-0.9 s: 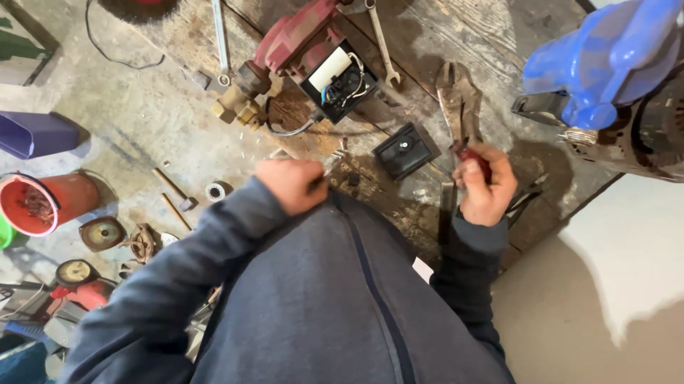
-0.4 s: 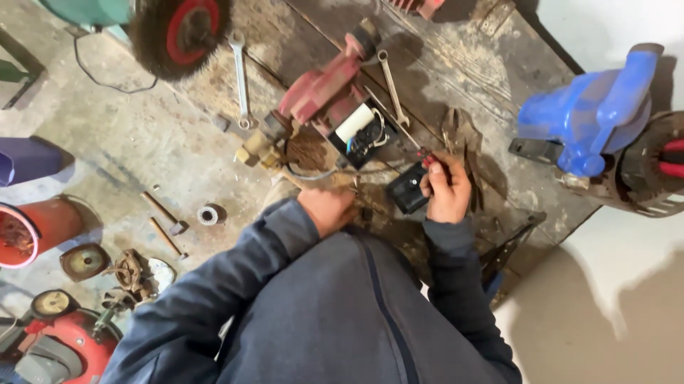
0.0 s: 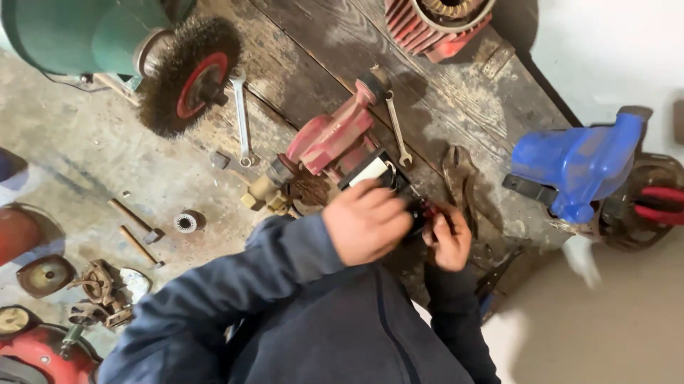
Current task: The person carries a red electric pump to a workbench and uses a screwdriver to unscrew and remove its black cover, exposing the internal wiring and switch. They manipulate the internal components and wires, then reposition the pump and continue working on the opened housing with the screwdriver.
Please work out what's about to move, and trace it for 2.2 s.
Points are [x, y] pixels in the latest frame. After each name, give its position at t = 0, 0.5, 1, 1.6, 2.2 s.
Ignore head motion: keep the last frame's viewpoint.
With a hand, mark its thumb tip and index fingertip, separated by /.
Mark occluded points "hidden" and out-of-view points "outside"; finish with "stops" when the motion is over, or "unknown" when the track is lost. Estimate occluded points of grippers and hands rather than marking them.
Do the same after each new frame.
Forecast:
left hand: [399, 240]/[399, 223] [409, 204]/[414, 186] [410, 203]/[415, 186] [412, 203]/[416, 188] [427, 207]/[427, 191]

